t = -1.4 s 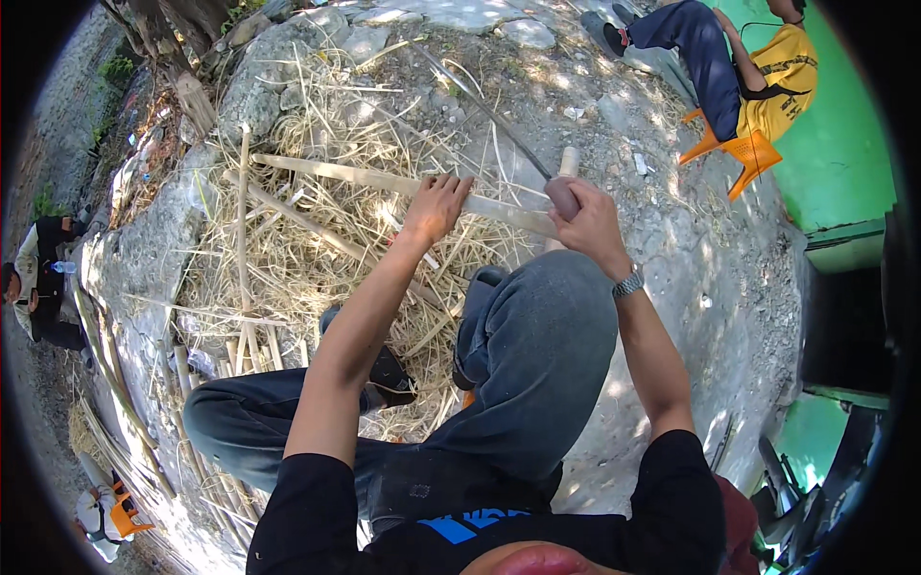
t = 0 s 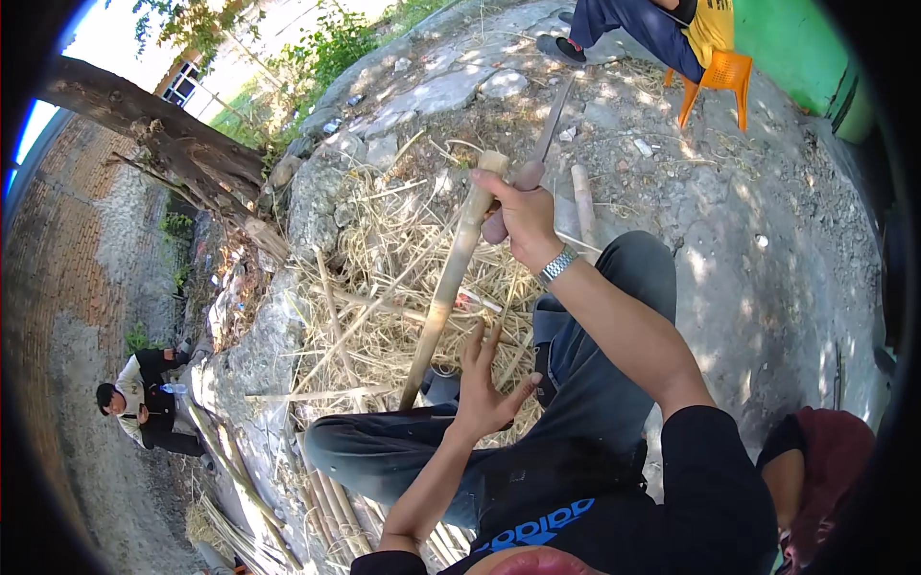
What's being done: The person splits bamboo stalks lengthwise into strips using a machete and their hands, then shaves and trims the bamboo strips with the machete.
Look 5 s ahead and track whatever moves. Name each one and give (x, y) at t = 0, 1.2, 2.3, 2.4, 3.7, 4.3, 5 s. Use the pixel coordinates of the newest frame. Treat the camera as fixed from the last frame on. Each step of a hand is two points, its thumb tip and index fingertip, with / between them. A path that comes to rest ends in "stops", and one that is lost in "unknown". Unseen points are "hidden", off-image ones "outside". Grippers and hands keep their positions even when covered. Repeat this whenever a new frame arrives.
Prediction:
machete with wooden handle: (541, 151) (549, 206) (560, 206) (560, 207) (537, 174) (569, 70) (420, 302)
split half bamboo stalk: (453, 273) (478, 289) (486, 292) (486, 292) (460, 279) (275, 274) (226, 338)
left hand: (524, 370)/(482, 316) (422, 321)/(515, 301) (352, 433)/(517, 388) (354, 446)/(511, 386) (384, 366)/(415, 338) (193, 323)/(210, 281) (192, 339)/(212, 311)
right hand: (474, 171)/(485, 186) (524, 155)/(523, 156) (535, 152)/(531, 155) (534, 153)/(531, 156) (509, 170)/(513, 171) (527, 162)/(539, 167) (440, 323)/(452, 321)

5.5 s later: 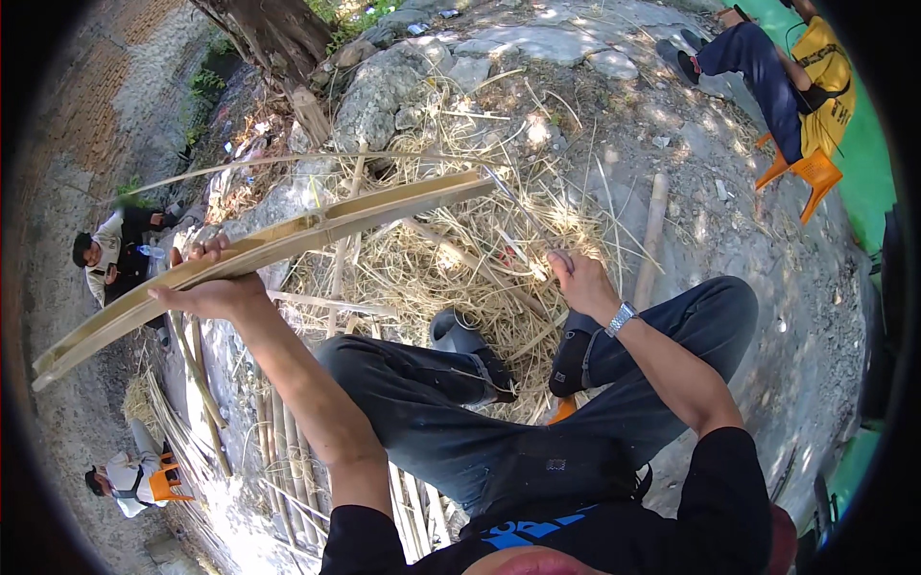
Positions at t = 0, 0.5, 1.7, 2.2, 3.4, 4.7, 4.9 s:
machete with wooden handle: (525, 213) (607, 176) outside hidden hidden hidden (857, 119)
split half bamboo stalk: (273, 244) (269, 244) (650, 45) (615, 77) (655, 111) (701, 151) (738, 123)
left hand: (153, 288)/(179, 242) (174, 292)/(179, 226) (600, 127)/(567, 47) outside (709, 76)/(696, 58) (774, 45)/(727, 6) (606, 188)/(538, 131)
right hand: (543, 253)/(563, 273) (591, 214)/(592, 245) (618, 75)/(666, 103) unknown

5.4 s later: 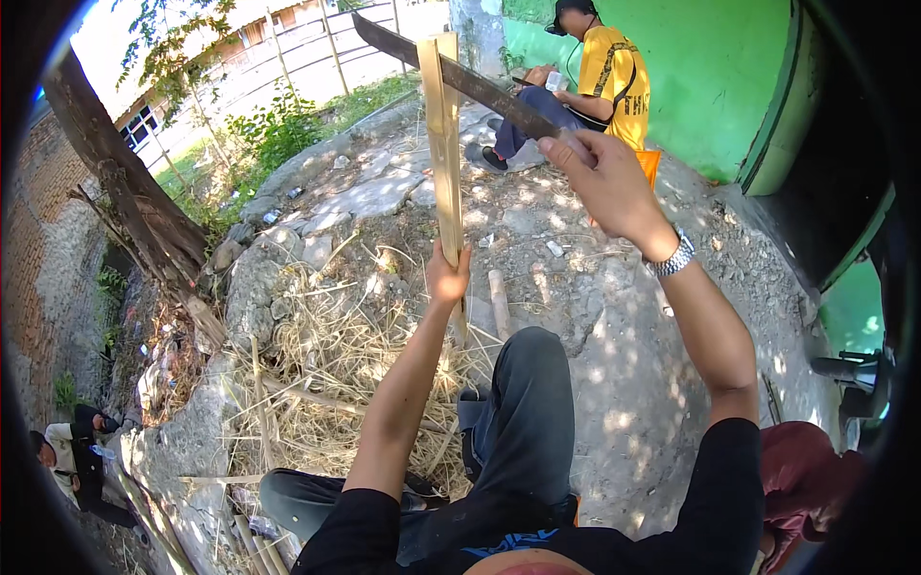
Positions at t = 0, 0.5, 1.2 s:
machete with wooden handle: (482, 89) (761, 91) (482, 156)
split half bamboo stalk: (448, 201) (477, 168) (445, 192)
left hand: (469, 243)/(450, 234) (517, 181)/(457, 148) (477, 233)/(440, 204)
right hand: (545, 142)/(584, 173) (675, 70)/(686, 83) (531, 236)/(549, 262)

